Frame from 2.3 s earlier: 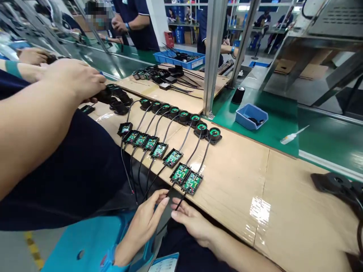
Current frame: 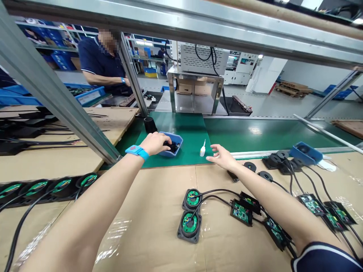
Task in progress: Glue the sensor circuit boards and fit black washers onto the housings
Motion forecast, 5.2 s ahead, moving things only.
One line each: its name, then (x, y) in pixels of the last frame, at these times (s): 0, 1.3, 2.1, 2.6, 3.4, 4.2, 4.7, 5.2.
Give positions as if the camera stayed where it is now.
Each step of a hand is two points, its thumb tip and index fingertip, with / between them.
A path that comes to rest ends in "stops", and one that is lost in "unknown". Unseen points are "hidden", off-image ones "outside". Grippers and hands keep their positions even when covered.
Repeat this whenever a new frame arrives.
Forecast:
black sensor housing with cable and circuit box: (189, 225) (189, 225) (187, 231) (189, 251) (192, 253) (191, 254) (191, 255) (194, 251)
black notched washer: hidden (158, 227) (160, 238) stops
white glue bottle with long nozzle: (202, 151) (224, 190) (228, 192) (232, 214) (228, 232) (237, 240) (225, 234) (220, 223)
left hand: (172, 145)/(171, 140) (152, 246)/(161, 243) (192, 234)/(184, 221) (189, 258)/(183, 253) (190, 260)/(187, 264) (189, 261)/(187, 263) (191, 264)/(184, 259) (201, 261)/(182, 245)
right hand: (207, 154)/(209, 149) (218, 191)/(215, 189) (231, 190)/(230, 191) (229, 210)/(223, 212) (215, 238)/(214, 229) (247, 190)/(251, 189) (210, 240)/(213, 232) (208, 229)/(211, 224)

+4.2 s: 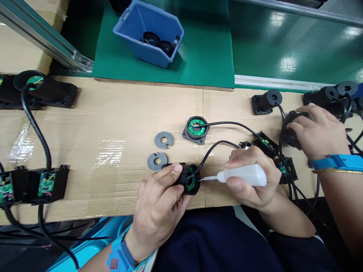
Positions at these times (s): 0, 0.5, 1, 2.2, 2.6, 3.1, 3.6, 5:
black sensor housing with cable and circuit box: (196, 129) (196, 129) (196, 129) (196, 129) (195, 129) (193, 136) (193, 137) (197, 139)
white glue bottle with long nozzle: (244, 176) (242, 177) (237, 164) (265, 135) (262, 116) (247, 123) (245, 127) (237, 121)
left hand: (187, 184)/(183, 191) (189, 187)/(180, 187) (199, 188)/(178, 174) (193, 185)/(181, 160) (204, 139)/(196, 121) (192, 143)/(198, 123) (191, 144)/(196, 125) (204, 151)/(202, 126)
right hand: (286, 129)/(294, 128) (219, 182)/(223, 172) (217, 169)/(222, 163) (275, 121)/(254, 137) (267, 100)/(252, 117) (232, 121)/(234, 120) (226, 128)/(232, 122) (220, 118)/(225, 120)

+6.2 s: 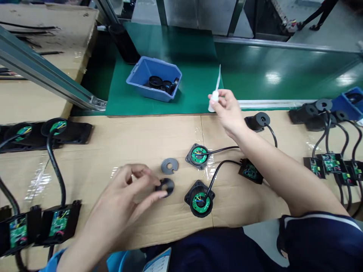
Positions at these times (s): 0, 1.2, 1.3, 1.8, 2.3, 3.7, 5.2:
black sensor housing with cable and circuit box: (200, 200) (202, 194) (202, 195) (201, 193) (202, 194) (198, 191) (198, 193)
black notched washer: (164, 187) (193, 199) (193, 200) (192, 209) (202, 198) (198, 193) (198, 195)
black notched washer: (170, 166) (170, 166) (170, 166) (170, 166) (170, 166) (170, 166) (200, 140)
white glue bottle with long nozzle: (214, 100) (202, 97) stops
left hand: (165, 191)/(157, 185) (207, 200)/(196, 205) (212, 207)/(195, 206) (192, 227)/(194, 215) (200, 211)/(203, 204) (193, 198)/(206, 186) (201, 152)/(203, 136)
right hand: (207, 100)/(213, 95) (219, 198)/(221, 200) (219, 197)/(222, 199) (220, 199)/(226, 202) (220, 199)/(226, 201) (208, 212)/(207, 202) (210, 207)/(209, 207)

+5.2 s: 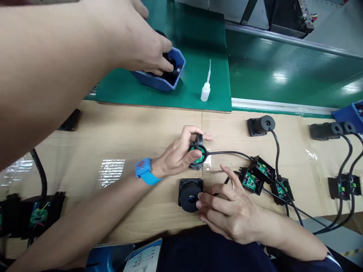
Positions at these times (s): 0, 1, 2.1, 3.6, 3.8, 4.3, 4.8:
black sensor housing with cable and circuit box: (197, 155) (190, 167) (190, 167) (192, 165) (192, 166) (191, 166) (191, 169)
black notched washer: (199, 141) (168, 157) (153, 165) (193, 166) (193, 167) (190, 168) (191, 170)
left hand: (199, 157)/(202, 137) (179, 172)/(173, 142) (152, 174)/(152, 167) (196, 178)/(202, 160) (195, 178)/(202, 162) (185, 163)/(196, 159) (187, 165)/(199, 160)
right hand: (202, 213)/(201, 212) (203, 211)/(202, 210) (203, 210)/(198, 206) (203, 208)/(203, 209) (199, 221)/(196, 195) (192, 207)/(194, 178) (195, 214)/(193, 182)

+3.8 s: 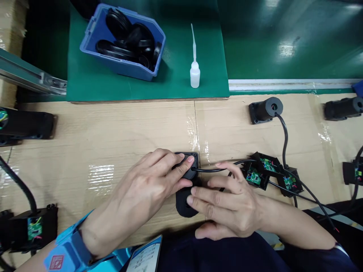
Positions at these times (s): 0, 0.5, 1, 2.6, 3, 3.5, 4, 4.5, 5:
left hand: (189, 182)/(197, 161) (178, 164)/(190, 157) (180, 167)/(195, 159) unknown
right hand: (196, 232)/(192, 201) (188, 214)/(188, 181) (193, 219)/(188, 186) (198, 197)/(193, 176) (194, 207)/(192, 175) (192, 213)/(193, 176) (191, 218)/(193, 176) (193, 221)/(196, 175) (201, 228)/(204, 184)

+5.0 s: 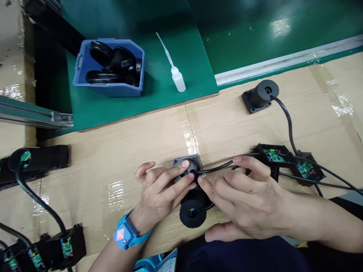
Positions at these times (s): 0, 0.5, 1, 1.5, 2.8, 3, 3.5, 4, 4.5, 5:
black sensor housing with cable and circuit box: (193, 210) (193, 210) (193, 210) (193, 210) (193, 210) (193, 210) (193, 210) (193, 210) (193, 210) (195, 203)
black sensor housing with cable and circuit box: (188, 169) (188, 171) (188, 172) (186, 173) (179, 176) (181, 174) (181, 173) (183, 170) (185, 171) (184, 174)
left hand: (190, 177)/(191, 178) (191, 178)/(194, 180) (189, 179)/(190, 184) (189, 176)/(189, 185) (178, 182)/(163, 154) (184, 184)/(172, 150) (174, 175)/(174, 151) (172, 168)/(176, 152) (156, 192)/(158, 176) (195, 219)/(198, 228)
right hand: (206, 234)/(204, 187) (207, 218)/(208, 183) (217, 194)/(213, 176) (212, 212)/(208, 194) (208, 213)/(205, 200) (209, 211)/(205, 200) (208, 215)/(210, 201) (209, 206)/(204, 200) (210, 211)/(205, 195) (211, 212)/(208, 200)

